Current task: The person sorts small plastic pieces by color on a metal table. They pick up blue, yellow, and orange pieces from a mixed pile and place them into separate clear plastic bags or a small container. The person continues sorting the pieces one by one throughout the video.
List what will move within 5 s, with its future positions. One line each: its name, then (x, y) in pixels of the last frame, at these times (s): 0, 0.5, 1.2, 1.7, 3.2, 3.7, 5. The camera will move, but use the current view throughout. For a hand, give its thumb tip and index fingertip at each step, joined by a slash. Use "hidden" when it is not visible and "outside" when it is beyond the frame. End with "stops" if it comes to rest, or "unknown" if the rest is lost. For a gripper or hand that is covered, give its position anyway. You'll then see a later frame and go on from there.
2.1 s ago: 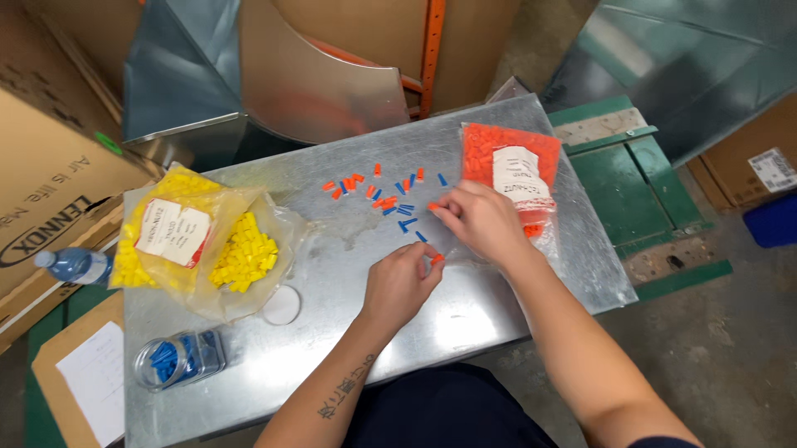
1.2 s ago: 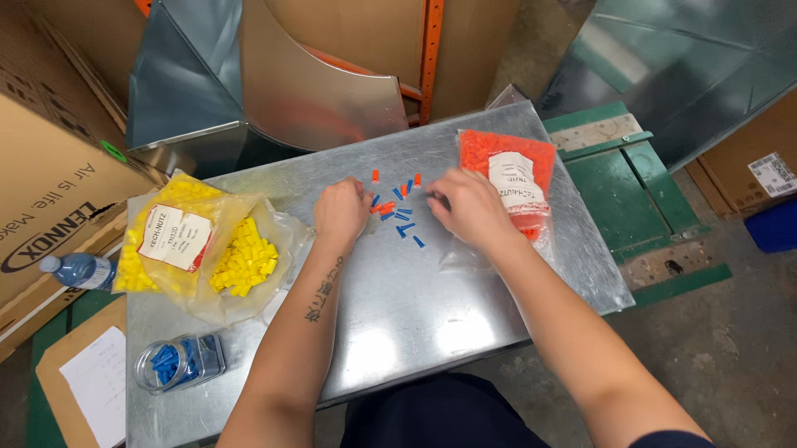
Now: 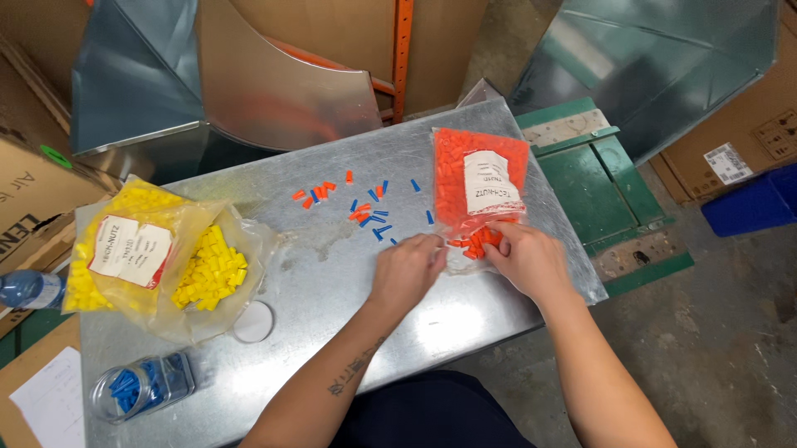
small orange plastic piece: (380, 190) (378, 192) (462, 249) hidden hidden hidden hidden
left hand: (442, 253)/(440, 249) (351, 219)/(348, 212) (401, 260)/(401, 254) (433, 254)/(430, 245) (450, 261)/(446, 250) (360, 236)/(353, 234) (371, 253)/(365, 251)
right hand: (488, 253)/(489, 236) (388, 203)/(385, 192) (458, 261)/(462, 250) (491, 255)/(503, 243) (496, 251)/(500, 243) (399, 235)/(399, 226) (386, 255)/(391, 248)

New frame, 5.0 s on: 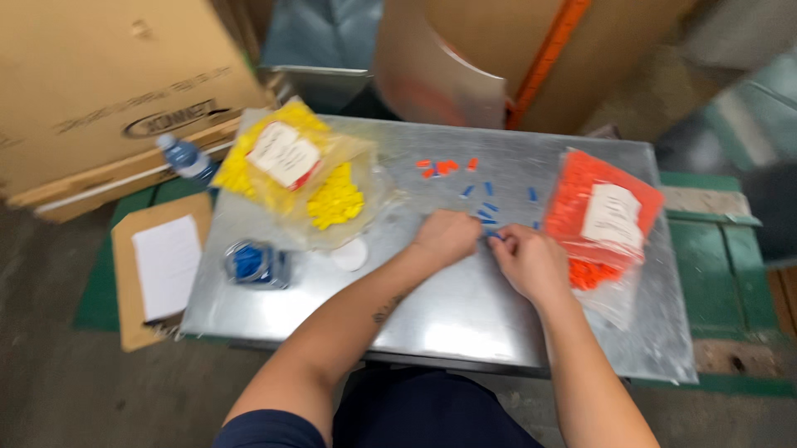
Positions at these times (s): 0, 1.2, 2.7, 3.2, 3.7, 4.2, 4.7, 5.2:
small blue plastic piece: (533, 194) (533, 194) (533, 194) (533, 194) (497, 186) (454, 176) (401, 164) hidden
small blue plastic piece: hidden hidden hidden hidden hidden (492, 225) (297, 231) hidden
left hand: (471, 241)/(464, 237) (211, 275)/(208, 271) (310, 220)/(300, 219) (206, 277)/(202, 279) (429, 249)/(428, 241) (486, 229)/(480, 226) (298, 243)/(291, 242) (219, 276)/(215, 277)
right hand: (493, 246)/(498, 242) (250, 263)/(254, 256) (488, 210)/(490, 208) (254, 257)/(254, 250) (487, 180)/(489, 176) (532, 196)/(536, 197) (415, 174)/(417, 172) (240, 261)/(249, 258)

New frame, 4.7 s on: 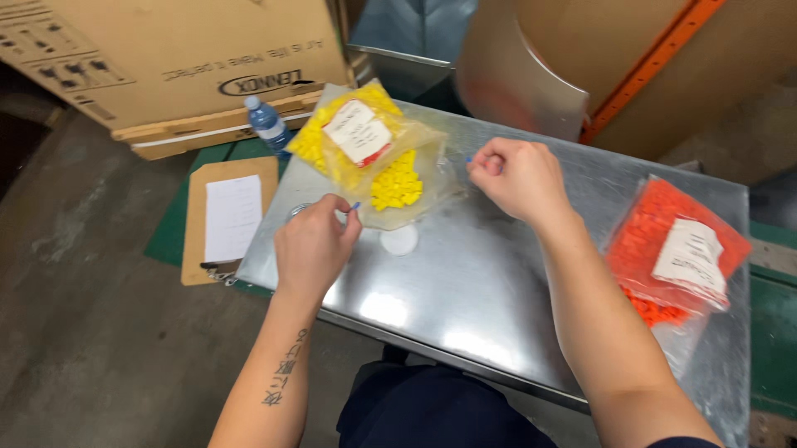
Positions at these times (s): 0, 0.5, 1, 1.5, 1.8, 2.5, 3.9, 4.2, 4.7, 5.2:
small blue plastic piece: (501, 171) (501, 171) (501, 171) (501, 171) (501, 171) (501, 171) hidden hidden hidden (387, 194)
small blue plastic piece: hidden hidden hidden hidden hidden (529, 215) (568, 262) (552, 266) (526, 253) (509, 248)
small blue plastic piece: (552, 202) (552, 202) (570, 192) (592, 181) (607, 173) (373, 157) hidden hidden hidden hidden
left hand: (355, 217)/(349, 214) (281, 232)/(278, 232) (482, 233)/(482, 227) (553, 225)/(557, 210) (549, 229)/(550, 222) (309, 218)/(307, 214) (503, 181)/(498, 170) (493, 185)/(491, 172) (500, 183)/(496, 175) (389, 205)/(383, 197)
right hand: (480, 172)/(482, 170) (300, 223)/(308, 222) (509, 177)/(512, 173) (590, 209)/(592, 210) (609, 184)/(612, 183) (385, 161)/(384, 151) (561, 282)/(562, 276) (550, 288)/(550, 280) (532, 271)/(534, 270) (514, 263)/(517, 257)

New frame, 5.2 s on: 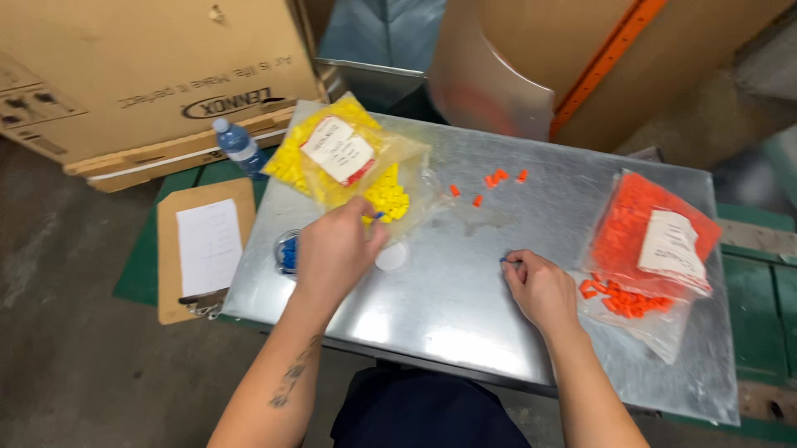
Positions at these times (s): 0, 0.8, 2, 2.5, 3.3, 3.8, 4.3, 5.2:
small orange plastic piece: hidden hidden hidden hidden hidden (467, 219) (515, 251) (615, 290)
small orange plastic piece: hidden hidden (504, 174) (504, 174) (504, 174) (492, 174) (603, 283) hidden
left hand: (381, 228)/(374, 220) (383, 245)/(373, 249) (610, 304)/(608, 290) (512, 191)/(499, 175) (475, 222)/(470, 212) (464, 224)/(457, 222) (517, 256)/(505, 256) (621, 297)/(610, 288)
right hand: (507, 270)/(509, 264) (406, 219)/(402, 211) (641, 295)/(650, 291) (636, 312)/(642, 304) (522, 177)/(529, 176) (500, 183)/(503, 178) (603, 294)/(611, 286) (692, 325)/(705, 323)

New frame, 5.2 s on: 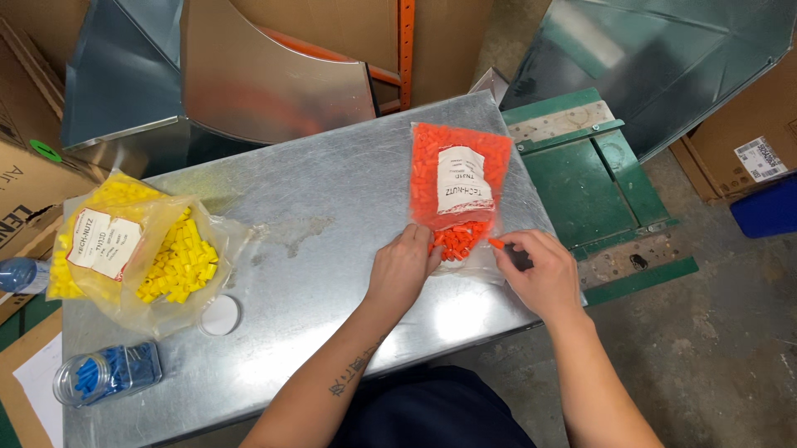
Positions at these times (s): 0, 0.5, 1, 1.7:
clear bag of orange pieces: (457, 193) (457, 193) (457, 193) (444, 165)
left hand: (438, 251)/(426, 248) (452, 257)/(444, 251) (380, 334)/(381, 325) (303, 345)/(303, 334)
right hand: (494, 250)/(502, 244) (492, 238)/(496, 231) (446, 274)/(450, 266) (449, 193)/(455, 193)

